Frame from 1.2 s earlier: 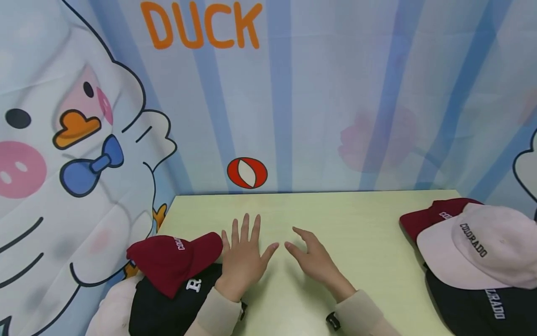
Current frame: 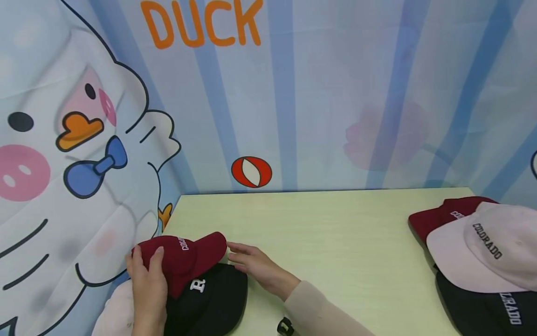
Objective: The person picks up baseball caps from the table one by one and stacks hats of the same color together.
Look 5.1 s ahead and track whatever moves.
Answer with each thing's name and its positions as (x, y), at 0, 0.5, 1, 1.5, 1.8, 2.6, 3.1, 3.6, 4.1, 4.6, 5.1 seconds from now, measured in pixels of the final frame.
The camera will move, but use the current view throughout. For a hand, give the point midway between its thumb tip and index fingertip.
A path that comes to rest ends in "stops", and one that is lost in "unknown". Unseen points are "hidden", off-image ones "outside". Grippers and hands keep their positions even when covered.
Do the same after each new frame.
dark red Colorado cap: (179, 259) (178, 259) (183, 246) (224, 233) (252, 239) (277, 246) (277, 239) (270, 225) (259, 217) (256, 214) (251, 213)
left hand: (156, 239) (152, 237) (170, 220) (208, 206) (239, 205) (269, 201) (265, 195) (255, 200) (258, 209) (256, 208) (253, 206)
right hand: (230, 243) (224, 249) (228, 254) (259, 234) (276, 214) (297, 210) (296, 202) (290, 193) (283, 187) (279, 195) (276, 199)

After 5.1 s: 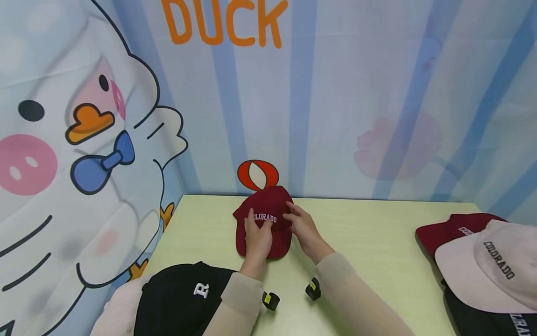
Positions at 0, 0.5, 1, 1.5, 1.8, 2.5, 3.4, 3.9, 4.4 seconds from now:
dark red Colorado cap: (264, 219) (269, 222) (281, 221) stops
black cap with letter R: (184, 298) (184, 298) (184, 298) (206, 298) (203, 297) (208, 295) (272, 276) (309, 287) (325, 278)
left hand: (260, 210) (257, 218) (228, 234) (191, 257) (175, 270) (185, 251) (259, 223) (307, 230) (308, 218)
right hand: (283, 204) (279, 222) (263, 254) (251, 276) (249, 283) (250, 284) (289, 235) (302, 232) (325, 229)

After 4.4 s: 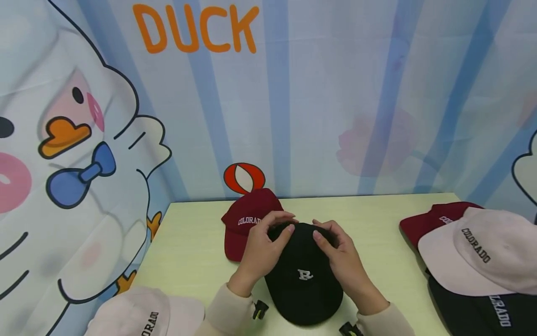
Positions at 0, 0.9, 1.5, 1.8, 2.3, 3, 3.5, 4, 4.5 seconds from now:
black cap with letter R: (304, 274) (321, 246) (319, 235) (316, 231) (312, 227) (314, 224) (315, 220) stops
left hand: (292, 218) (294, 225) (294, 218) (293, 217) (291, 217) (295, 221) (296, 218) (299, 217) (330, 228)
right hand: (310, 227) (338, 208) (330, 198) (328, 194) (326, 192) (329, 210) (330, 208) (332, 206) (351, 212)

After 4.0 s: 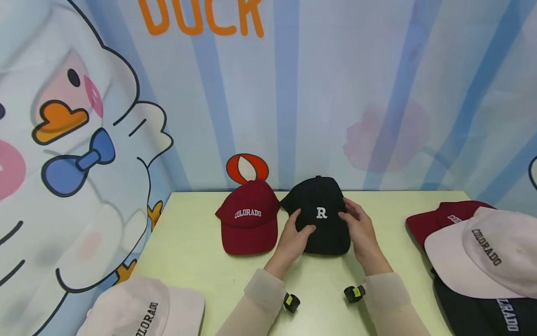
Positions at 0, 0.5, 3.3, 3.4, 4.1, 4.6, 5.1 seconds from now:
pale pink Colorado cap: (487, 253) (487, 253) (472, 247) (463, 247) (396, 246) (357, 264) (325, 275)
left hand: (303, 212) (334, 224) (413, 266) (405, 266) (352, 259) (311, 222) (305, 224)
right hand: (337, 202) (357, 208) (479, 219) (470, 215) (406, 206) (359, 220) (322, 231)

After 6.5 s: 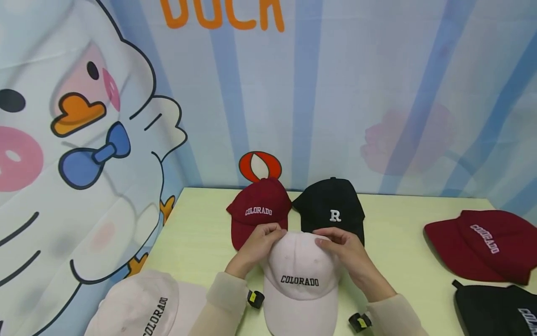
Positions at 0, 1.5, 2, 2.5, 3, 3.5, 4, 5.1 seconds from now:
pale pink Colorado cap: (149, 306) (149, 306) (149, 306) (154, 307) (156, 306) (164, 304) (192, 303) (290, 309)
left hand: (281, 230) (228, 233) (169, 250) (136, 273) (131, 287) (153, 263) (202, 250) (291, 259)
right hand: (311, 231) (270, 258) (226, 299) (206, 324) (208, 329) (218, 324) (230, 273) (306, 256)

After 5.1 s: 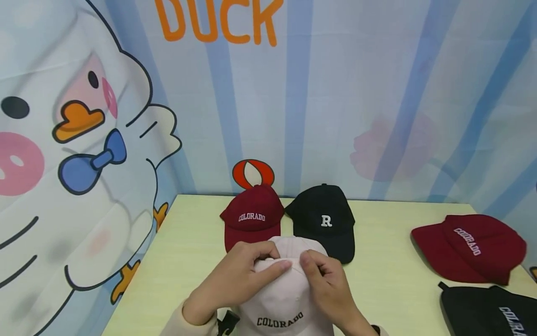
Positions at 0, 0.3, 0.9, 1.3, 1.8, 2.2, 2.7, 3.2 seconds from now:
pale pink Colorado cap: (282, 302) (297, 293) (293, 284) stops
left hand: (284, 260) (280, 246) (277, 235) (275, 236) (284, 235) stops
right hand: (298, 258) (322, 245) (315, 242) (309, 244) (309, 237) stops

